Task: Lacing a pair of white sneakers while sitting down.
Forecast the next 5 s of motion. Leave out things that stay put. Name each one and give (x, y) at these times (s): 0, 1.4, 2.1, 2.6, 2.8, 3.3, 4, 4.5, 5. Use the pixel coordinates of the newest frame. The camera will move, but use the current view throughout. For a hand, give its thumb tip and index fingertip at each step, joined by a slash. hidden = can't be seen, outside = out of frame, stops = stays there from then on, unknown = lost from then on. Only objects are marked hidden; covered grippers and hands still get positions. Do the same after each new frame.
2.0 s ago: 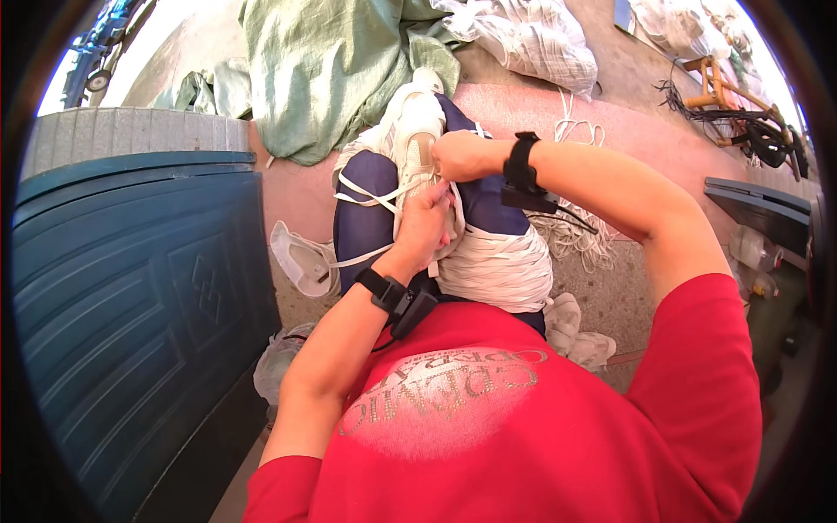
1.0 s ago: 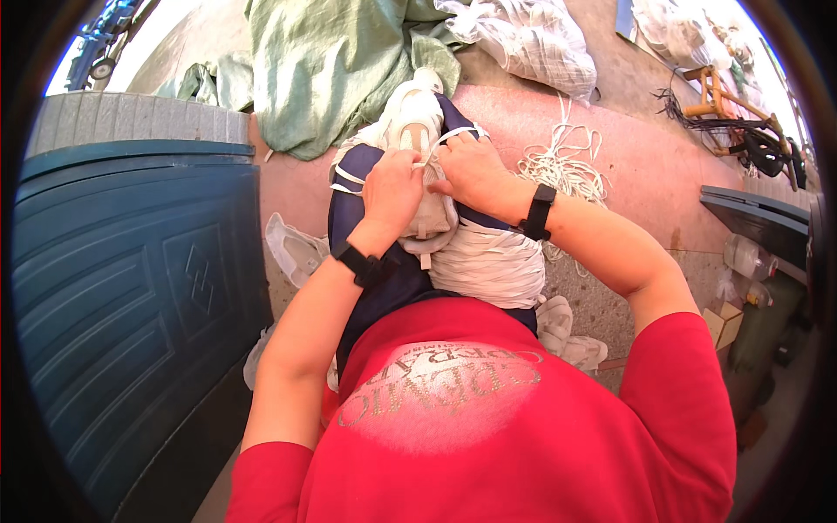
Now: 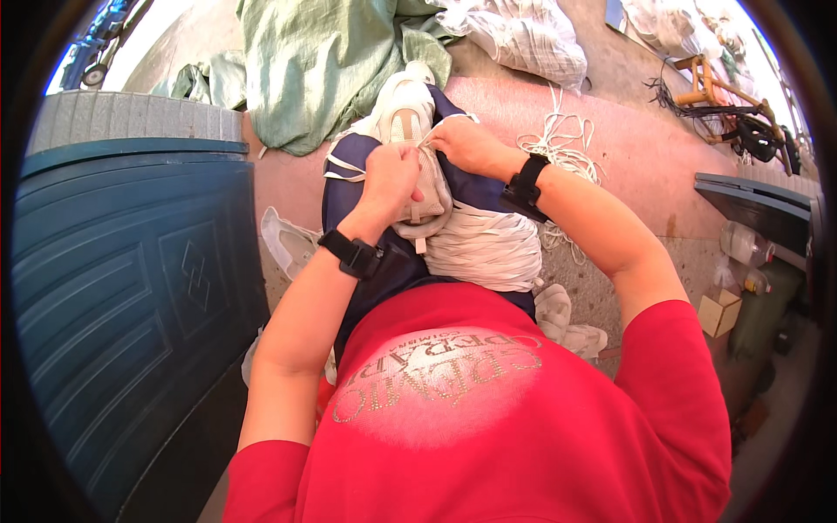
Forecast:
flat white shoelace: (424, 143) (384, 179) (428, 140) (432, 135) (432, 134) (420, 152) (430, 157) (427, 157) (387, 159)
left hand: (418, 151)/(418, 154) (447, 180)/(446, 164) (418, 159)/(413, 155) (429, 161)/(420, 161) (425, 161)/(420, 162) (385, 225)/(389, 221) (392, 139)/(389, 138) (413, 132)/(408, 131) (377, 168)/(375, 165)
right hand: (437, 143)/(435, 141) (441, 153)/(445, 148) (436, 164)/(441, 149) (438, 160)/(440, 154) (436, 157)/(436, 153) (475, 206)/(466, 203) (540, 164)/(537, 160) (439, 182)/(450, 191) (398, 158)/(407, 149)

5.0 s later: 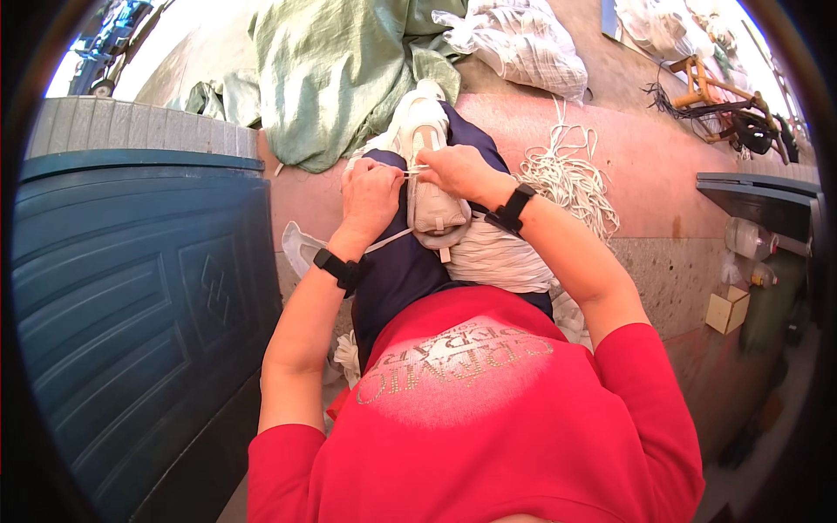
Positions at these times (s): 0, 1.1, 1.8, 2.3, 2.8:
white sneaker: (430, 177) (429, 170) (433, 163) (444, 158) (444, 158)
flat white shoelace: (411, 171) (416, 169) (456, 182) (454, 165) (435, 170)
left hand: (402, 180)/(399, 177) (413, 179)/(406, 172) (456, 215)/(467, 204) (457, 176)/(461, 176) (436, 183)/(441, 186)
right hand: (421, 170)/(429, 162) (421, 174)/(430, 175) (488, 234)/(486, 234) (471, 167)/(456, 171) (442, 177)/(429, 177)

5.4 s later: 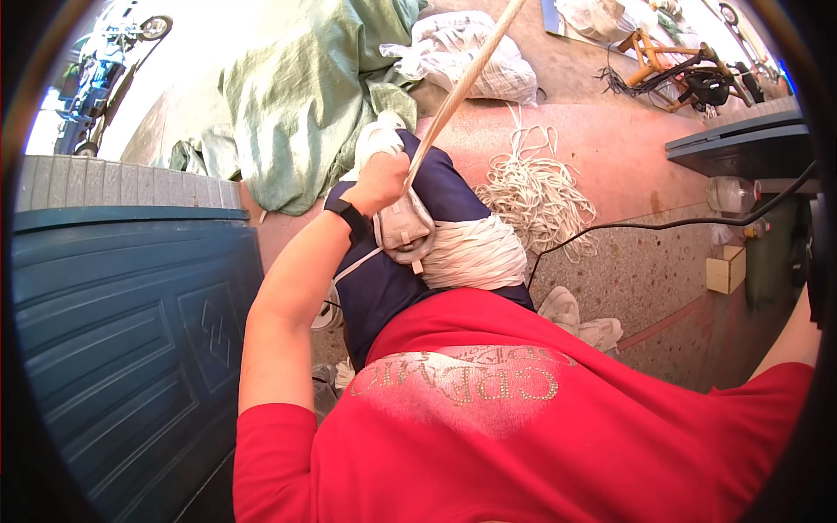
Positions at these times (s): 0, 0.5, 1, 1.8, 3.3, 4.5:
flat white shoelace: (438, 124) (416, 129) (407, 190) (393, 185) (400, 189) (428, 176)
left hand: (401, 175)/(399, 173) (400, 177)/(407, 173) (95, 322)/(96, 332) (351, 184)/(354, 185) (392, 195)/(385, 189) (372, 196)/(363, 191)

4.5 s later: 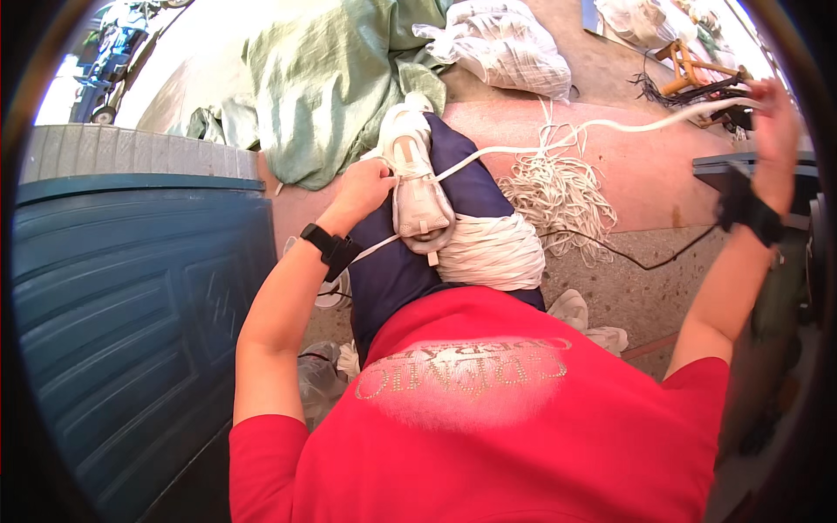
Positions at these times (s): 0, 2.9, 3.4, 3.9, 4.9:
flat white shoelace: (451, 170) (423, 177) (413, 187) (411, 188) (437, 177)
left hand: (391, 182)/(381, 176) (116, 192)/(119, 209) (273, 182)/(286, 190) (382, 207)/(382, 205) (384, 201)/(382, 204)

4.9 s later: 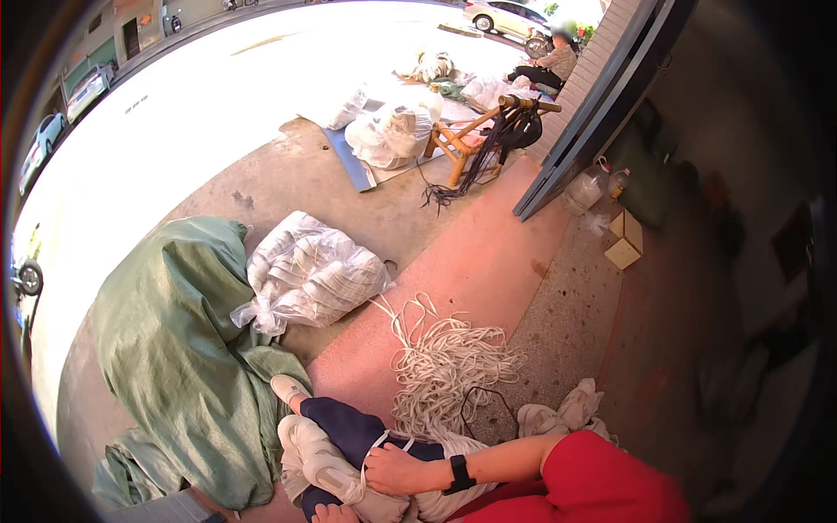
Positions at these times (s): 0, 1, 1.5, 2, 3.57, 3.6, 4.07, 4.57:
white sneaker: (340, 475) (344, 481) (352, 479) (355, 475) (350, 480) (351, 481) (357, 489) (350, 472)
flat white shoelace: (365, 468) (354, 484) (355, 484) (361, 479) (361, 472) (361, 474) (345, 466) (386, 487)
left hand: (349, 518)/(348, 519) (343, 511)/(341, 511) (344, 503)/(341, 505) (352, 503)/(350, 501) (359, 483)/(354, 484) (358, 482)/(353, 482) (342, 474)/(336, 471) (318, 470)/(315, 461)
right hand: (372, 485)/(375, 479) (374, 496)/(376, 480) (380, 473)/(380, 464) (385, 472)/(386, 465) (373, 474)/(371, 470) (374, 474)/(370, 471) (379, 490)/(371, 489) (673, 181)/(675, 190)

